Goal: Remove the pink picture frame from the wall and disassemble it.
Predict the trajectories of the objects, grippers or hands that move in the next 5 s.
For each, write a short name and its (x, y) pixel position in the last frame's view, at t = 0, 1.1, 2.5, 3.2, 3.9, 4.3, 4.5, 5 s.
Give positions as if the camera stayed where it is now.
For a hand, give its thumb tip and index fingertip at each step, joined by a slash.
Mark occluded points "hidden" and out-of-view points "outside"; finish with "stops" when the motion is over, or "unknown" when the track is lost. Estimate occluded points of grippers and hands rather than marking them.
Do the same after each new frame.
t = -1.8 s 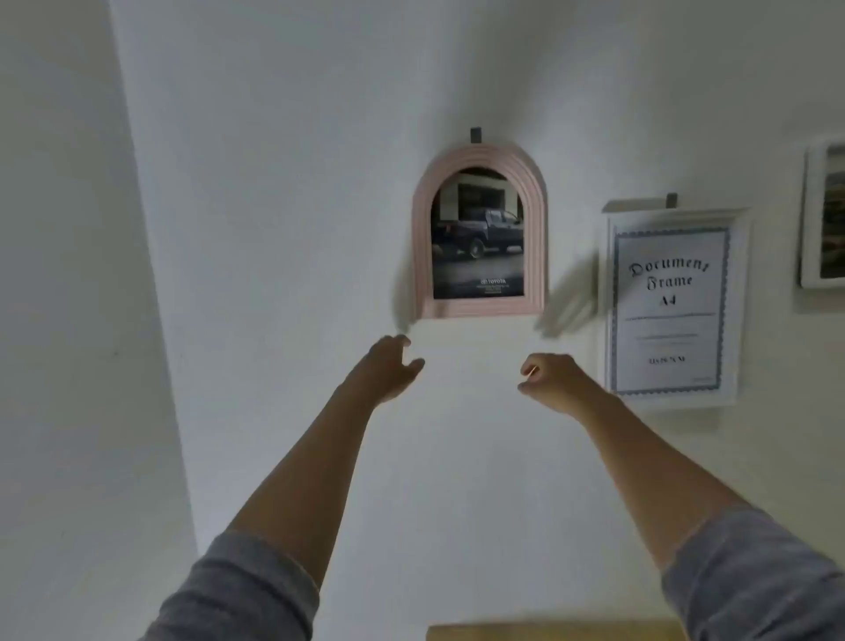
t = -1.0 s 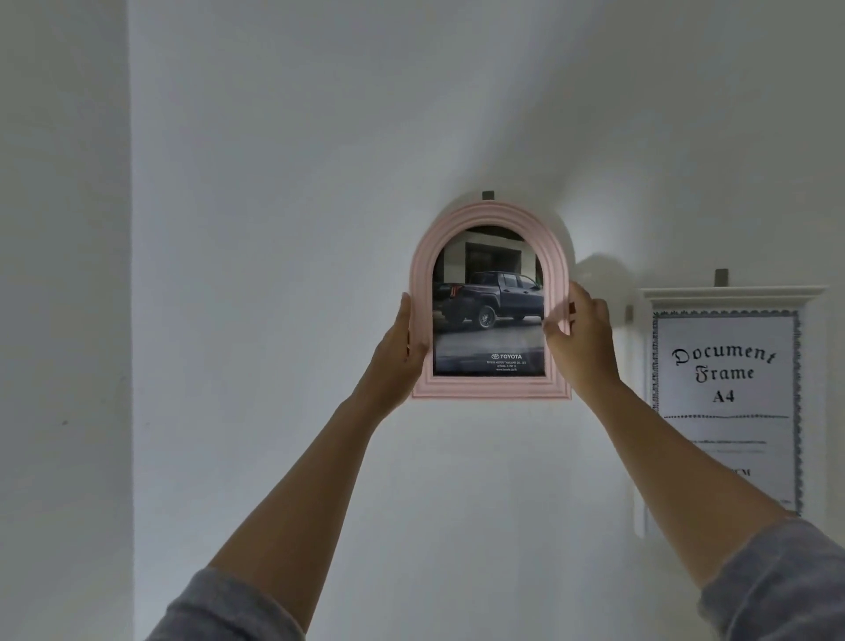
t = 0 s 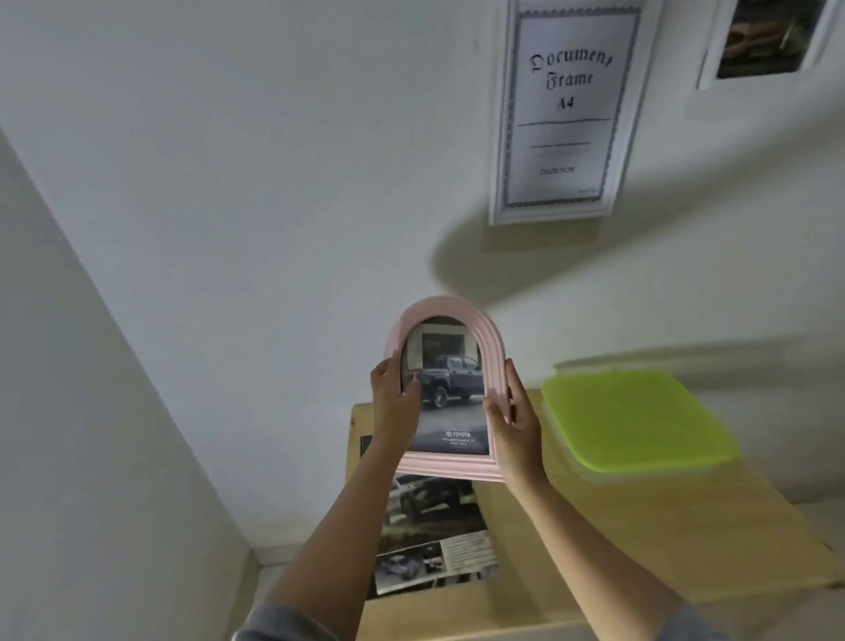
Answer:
pink arched picture frame: (446, 390) (511, 467) (551, 554) (552, 551) (553, 548) (551, 546) stops
brown arched backing board: hidden (539, 460) (555, 552) (554, 549) (554, 548) (552, 545) (552, 543) (548, 537)
left hand: (416, 378)/(401, 351) (466, 414)/(470, 433) (522, 561)/(479, 526) (558, 621)/(478, 543) outside/(482, 541) stops
right hand: (485, 401)/(506, 362) (530, 507)/(515, 470) (591, 542)/(598, 519) (550, 509)/(546, 491) (506, 489)/(519, 471) (501, 487)/(517, 471) (501, 484)/(517, 468) (505, 482)/(511, 464)

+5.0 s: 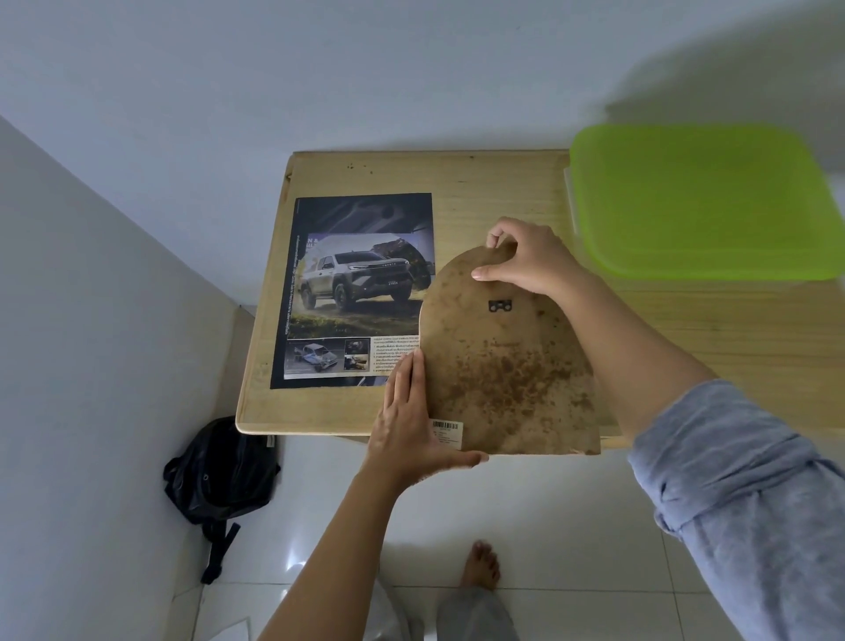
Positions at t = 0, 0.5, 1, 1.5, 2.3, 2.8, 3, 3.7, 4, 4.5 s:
brown arched backing board: (508, 353) (504, 348) (506, 349) (590, 383) (650, 409) (694, 406) (671, 397) (664, 391) stops
left hand: (490, 455)/(413, 342) (488, 451)/(412, 341) (492, 456)/(419, 342) (498, 450)/(421, 343) (500, 455)/(421, 359) stops
right hand: (471, 276)/(487, 253) (525, 287)/(522, 239) (555, 349)/(598, 306) (660, 366)/(696, 331) (651, 390)/(674, 364) (619, 391)/(633, 353) (595, 380)/(606, 340) (510, 387)/(565, 347) (506, 395)/(562, 348) (520, 397)/(572, 347)

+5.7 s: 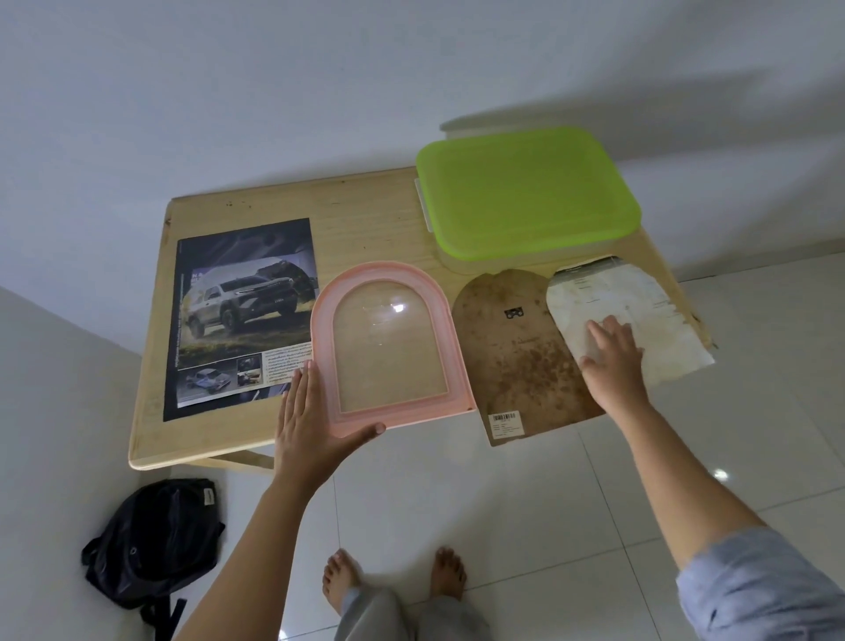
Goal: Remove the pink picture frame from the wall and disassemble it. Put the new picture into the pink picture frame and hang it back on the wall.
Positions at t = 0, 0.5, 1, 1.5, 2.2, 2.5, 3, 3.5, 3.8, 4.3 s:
dark pickup picture with stained white back: (626, 322) (660, 312) (657, 313) stops
arched silver truck picture: (246, 326) (246, 326) (246, 326) (246, 326) (250, 318) (237, 303) (212, 258) (252, 220) (324, 210) (358, 299)
left hand: (385, 429)/(309, 362) (387, 424)/(311, 359) (388, 425)/(312, 357) (245, 380)/(216, 372) (230, 383)/(191, 361) (220, 381)/(185, 358) (218, 375)/(179, 355) (267, 279)/(250, 234) (284, 273)/(291, 240) (284, 319)/(290, 293)
right hand: (586, 354)/(586, 324) (569, 338)/(611, 312) (572, 339)/(606, 318) (348, 312)/(361, 284) (269, 256)/(271, 254) (247, 236)/(247, 234) (252, 191)/(250, 186) (317, 170)/(319, 162) (358, 160)/(357, 153) (385, 254)/(376, 239)

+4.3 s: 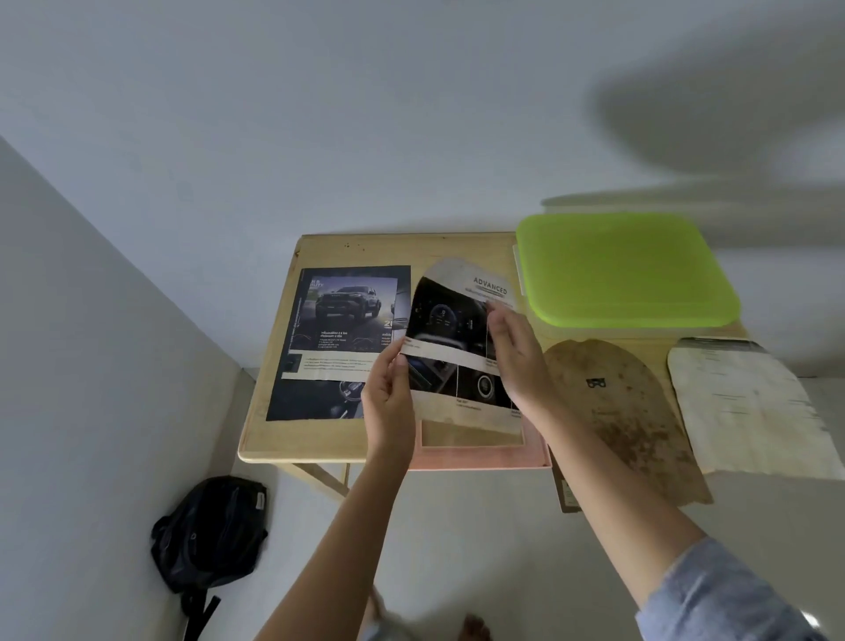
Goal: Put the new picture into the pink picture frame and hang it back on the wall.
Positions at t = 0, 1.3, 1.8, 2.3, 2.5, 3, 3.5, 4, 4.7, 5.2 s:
brown arched backing board: (618, 423) (618, 423) (609, 427) (614, 427) (619, 428) (629, 421) (491, 416) (469, 391) (463, 390) (461, 389)
arched silver truck picture: (462, 350) (472, 391) (471, 394) (471, 394) (471, 394) (471, 394) (471, 394) hidden hidden hidden
left hand: (399, 358)/(407, 336) (426, 420)/(407, 395) (468, 464)/(406, 403) (465, 462)/(403, 403) (465, 461)/(403, 404) (465, 463)/(402, 405) (451, 471)/(400, 404) (436, 475)/(397, 403) (439, 460)/(398, 406) (428, 447)/(394, 406)
right hand: (492, 315)/(483, 300) (526, 404)/(534, 377) (654, 479)/(688, 472) (683, 489)/(714, 483) (695, 490)/(723, 474) (723, 484)/(759, 462) (565, 453)/(586, 431) (524, 438)/(548, 431) (513, 442)/(537, 414) (511, 450)/(531, 415)

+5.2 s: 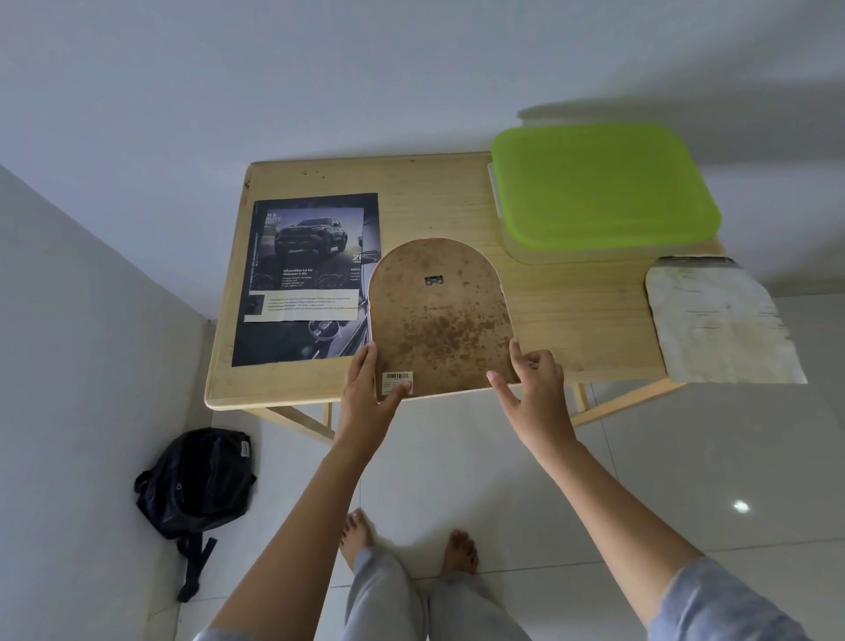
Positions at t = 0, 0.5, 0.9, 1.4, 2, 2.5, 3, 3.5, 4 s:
pink arched picture frame: (440, 321) (444, 320) (445, 311) (445, 312) (444, 306) stops
left hand: (407, 379)/(370, 341) (409, 376)/(377, 341) (415, 364)/(375, 323) (417, 365)/(376, 324) (430, 276)/(411, 249) (429, 278)/(409, 255) (428, 307)/(412, 286) (425, 312)/(395, 280) (418, 308)/(390, 279)
right hand: (491, 376)/(511, 341) (491, 377)/(509, 344) (485, 369)/(507, 345) (499, 365)/(509, 340) (445, 270)/(462, 240) (449, 274)/(464, 260) (456, 307)/(464, 282) (485, 305)/(505, 273) (493, 293)/(505, 269)

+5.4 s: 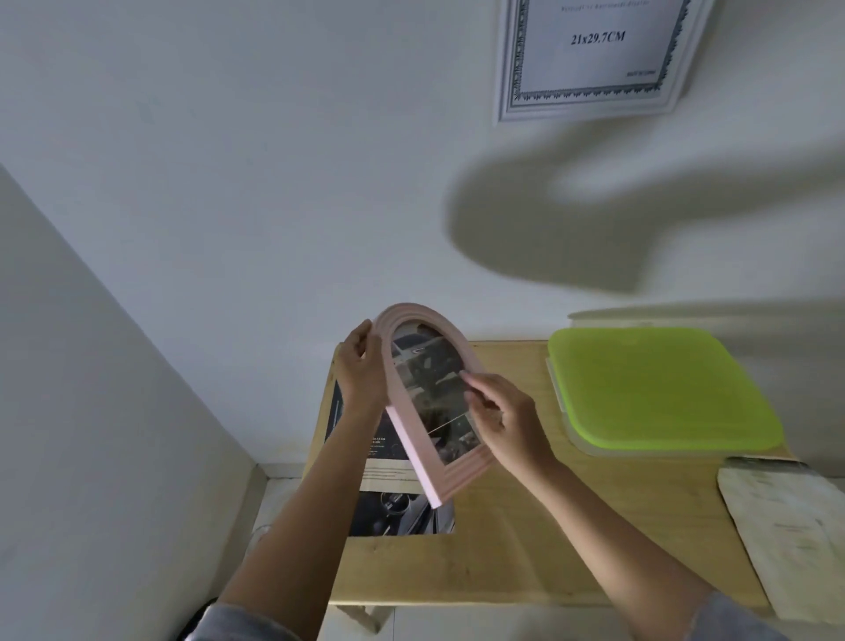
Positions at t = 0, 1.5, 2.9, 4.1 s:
pink arched picture frame: (433, 399) outside outside outside
arched silver truck picture: (433, 393) outside outside outside
left hand: (378, 332)/(374, 321) outside outside outside
right hand: (467, 395)/(460, 370) outside outside outside

